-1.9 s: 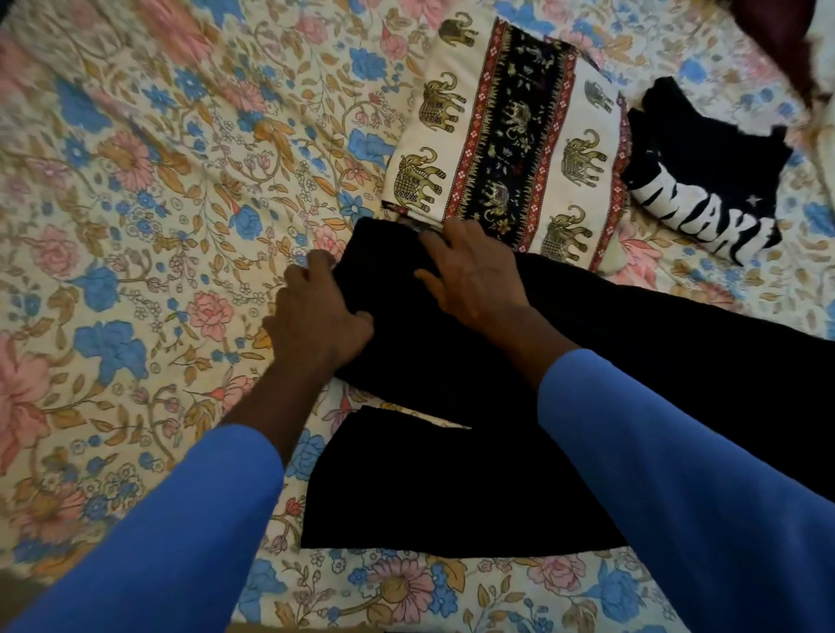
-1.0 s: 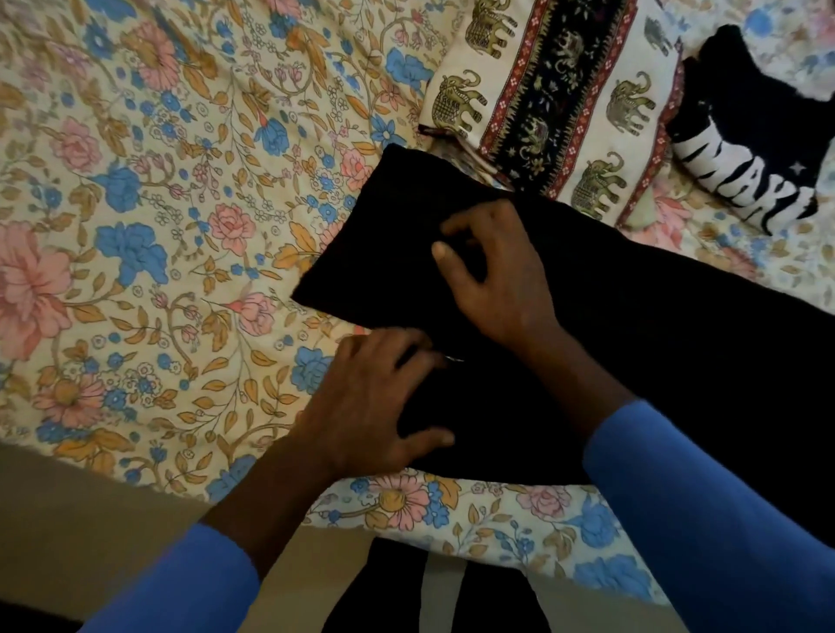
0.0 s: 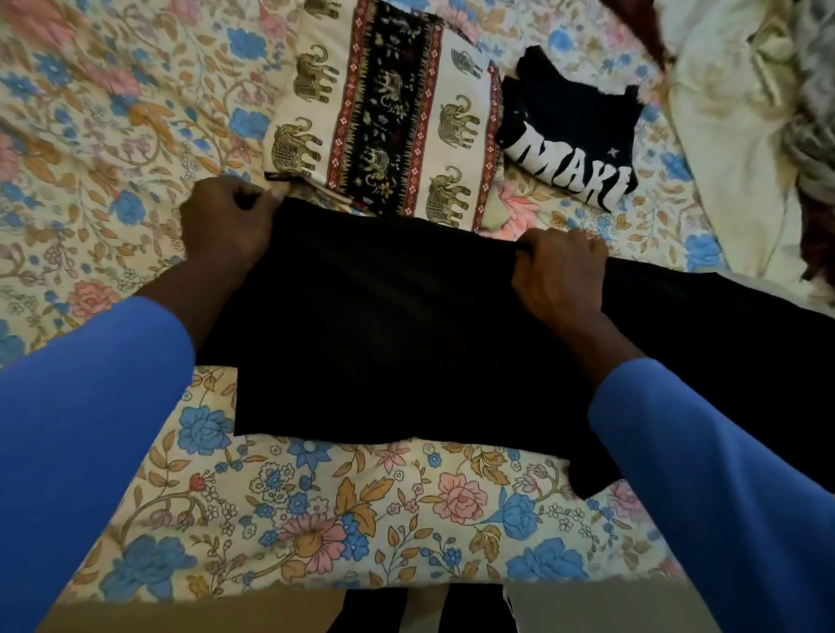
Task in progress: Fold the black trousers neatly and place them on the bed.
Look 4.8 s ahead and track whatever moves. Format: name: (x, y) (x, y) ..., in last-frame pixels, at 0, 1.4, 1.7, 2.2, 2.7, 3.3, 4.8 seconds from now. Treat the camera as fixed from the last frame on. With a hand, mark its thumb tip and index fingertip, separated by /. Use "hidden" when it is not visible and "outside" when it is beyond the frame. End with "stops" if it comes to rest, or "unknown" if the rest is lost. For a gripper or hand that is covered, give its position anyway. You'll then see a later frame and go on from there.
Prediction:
black trousers: (574, 359) (426, 377) (426, 374) (498, 312) (678, 373) (701, 382) (730, 365)
left hand: (280, 185)/(266, 198) (195, 333)/(175, 357) (208, 316)/(170, 315) (256, 335)/(227, 301) (625, 396)/(609, 366) (552, 360)/(522, 348) (629, 288)/(620, 273)
right hand: (525, 249)/(528, 247) (257, 155)/(258, 147) (243, 182)/(253, 163) (291, 185)/(301, 185) (641, 244)/(655, 219) (611, 237)/(602, 220) (711, 361)/(710, 338)

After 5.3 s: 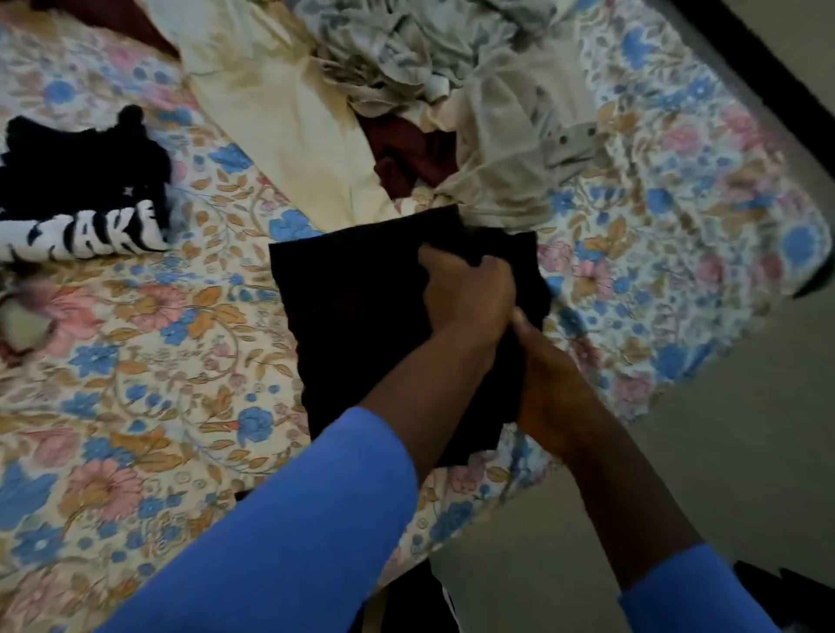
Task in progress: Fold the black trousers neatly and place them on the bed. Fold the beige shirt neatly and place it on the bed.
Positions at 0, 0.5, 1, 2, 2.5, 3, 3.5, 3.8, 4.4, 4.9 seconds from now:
black trousers: (398, 326) (452, 362) (400, 362) outside outside outside outside stops
beige buttoned shirt: (522, 144) (522, 144) (522, 144) (522, 144) (522, 144) (522, 144) (522, 144) (515, 201) (384, 125) outside
left hand: (501, 260)/(446, 244) (332, 392)/(307, 362) (369, 339)/(358, 329) outside outside outside outside (234, 305)/(214, 261) unknown
right hand: (506, 312)/(468, 307) (507, 321)/(541, 302) (491, 317)/(501, 296) outside outside outside (136, 323)/(129, 295) (361, 279)/(396, 246) unknown

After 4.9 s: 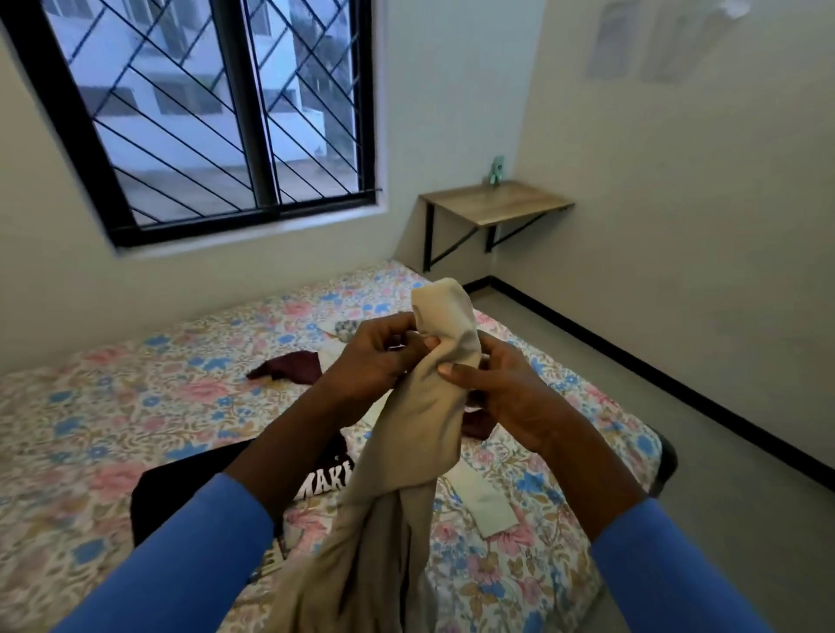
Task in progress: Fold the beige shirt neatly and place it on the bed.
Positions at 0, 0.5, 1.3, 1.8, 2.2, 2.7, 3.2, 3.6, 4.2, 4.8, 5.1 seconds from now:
beige buttoned shirt: (398, 476) (403, 476) (388, 500) (410, 467) (451, 446) (592, 334) (454, 438) (403, 563) (388, 584) (397, 581) (397, 574)
left hand: (432, 339)/(441, 331) (418, 364)/(420, 339) (368, 295)/(374, 296) (373, 357)/(365, 345) (412, 362)/(408, 353) (493, 206)/(494, 204) (348, 396)/(362, 392) (236, 596)/(250, 585) (251, 569)/(240, 572) (328, 517)/(323, 503) (325, 504)/(318, 506)
right hand: (442, 368)/(441, 339) (426, 366)/(476, 378) (428, 373)/(411, 360) (486, 326)/(499, 332) (560, 356)/(579, 369) (724, 247)/(726, 261) (472, 535)/(469, 523) outside (329, 601)/(324, 596) (407, 460)/(406, 454) (397, 436)/(400, 436)

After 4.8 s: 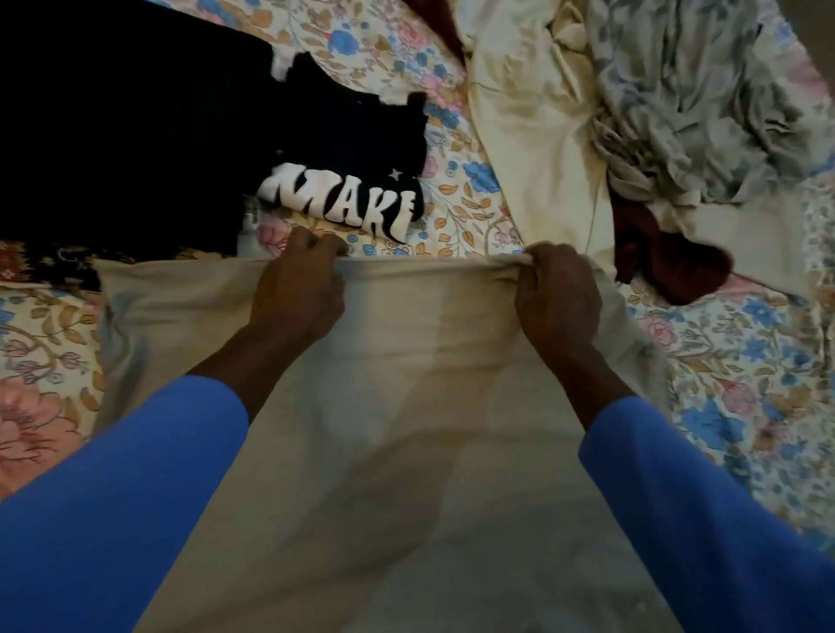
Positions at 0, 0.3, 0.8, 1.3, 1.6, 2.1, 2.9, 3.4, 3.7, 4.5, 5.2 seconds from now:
beige buttoned shirt: (404, 444) (410, 441) (390, 490) (395, 498) (421, 485) (406, 500) (371, 504) (388, 498) (409, 500) (442, 510) (418, 503)
left hand: (336, 272)/(337, 244) (338, 249)/(326, 245) (340, 391)/(323, 386) (422, 424)/(430, 393) (253, 387)/(278, 344) (173, 436)/(197, 396) (420, 426)/(407, 382) (511, 507)/(520, 445) (519, 505)/(534, 481) (516, 403)/(524, 376) (521, 417)/(519, 360)
right hand: (529, 262)/(531, 247) (545, 201)/(546, 205) (565, 402)/(565, 420) (638, 360)/(673, 357) (412, 440)/(404, 391) (464, 411)/(450, 390) (562, 491)/(573, 457) (613, 464)/(630, 467) (598, 490)/(617, 495) (661, 414)/(653, 403) (670, 361)/(665, 364)

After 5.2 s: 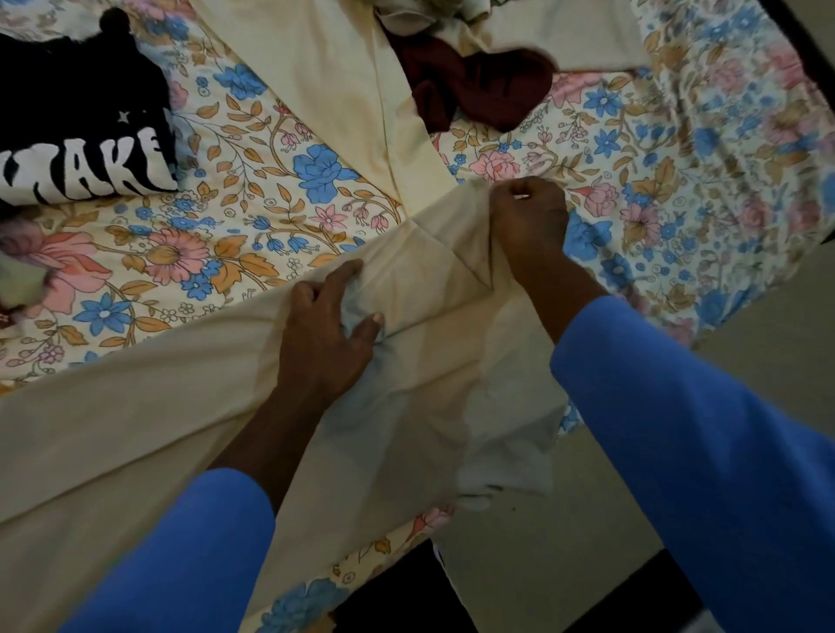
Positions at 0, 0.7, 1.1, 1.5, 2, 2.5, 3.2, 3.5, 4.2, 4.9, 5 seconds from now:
beige buttoned shirt: (300, 437) (289, 469) (262, 462) (237, 392) (272, 387) (261, 381) (233, 397) (214, 406) (185, 426) (234, 400) (229, 407)
left hand: (377, 314)/(352, 259) (380, 534)/(395, 487) (379, 470)/(394, 471) (318, 369)/(298, 319) (142, 544)/(147, 495) (100, 553)/(39, 514) outside outside outside outside outside
right hand: (503, 192)/(504, 197) (538, 469)/(545, 459) (561, 413)/(563, 413) (476, 320)/(484, 300) (306, 423)/(301, 377) (233, 455)/(287, 354) (245, 390)/(259, 357) (239, 353)/(255, 345) (56, 611)/(80, 553) outside outside

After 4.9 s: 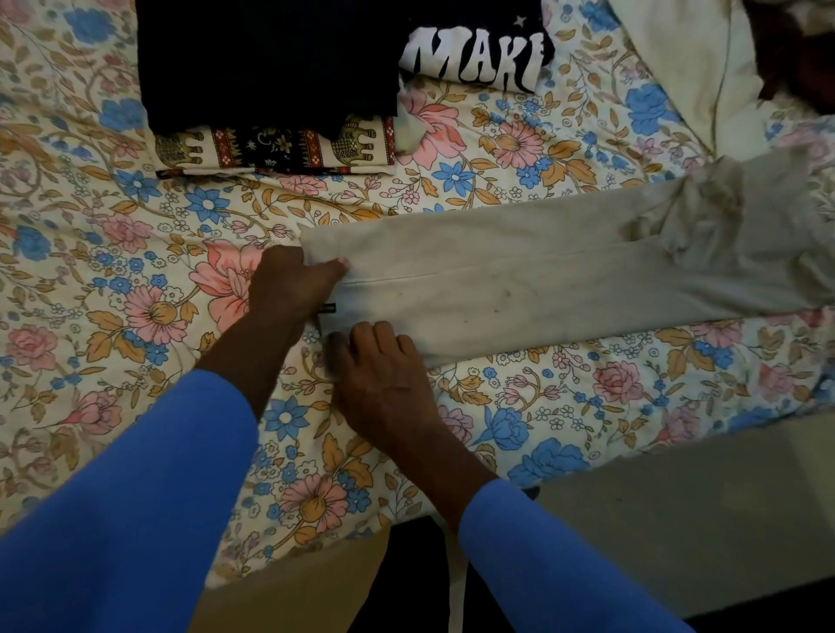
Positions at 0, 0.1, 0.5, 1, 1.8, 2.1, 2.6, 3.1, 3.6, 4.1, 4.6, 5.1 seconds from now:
beige buttoned shirt: (568, 268) (572, 269) (680, 256) (687, 243) (672, 244) (756, 233) (770, 221) (767, 223) (828, 192) (608, 246) (595, 245) (599, 244)
left hand: (346, 255)/(319, 255) (348, 249)/(331, 248) (559, 196)/(537, 192) (538, 227)/(500, 214) (561, 265)/(531, 259) (832, 207)/(745, 203) outside (815, 325)/(833, 253) outside (528, 215)/(511, 178) (586, 280)/(604, 264) (605, 255)/(604, 236)
right hand: (341, 371)/(343, 343) (352, 353)/(354, 334) (593, 305)/(588, 307) (661, 297)/(681, 268) (655, 255)/(643, 251) (811, 279)/(817, 292) outside/(811, 283) outside/(818, 279) outside (711, 234)/(721, 240) (624, 291)/(624, 292) (636, 244)/(641, 261)

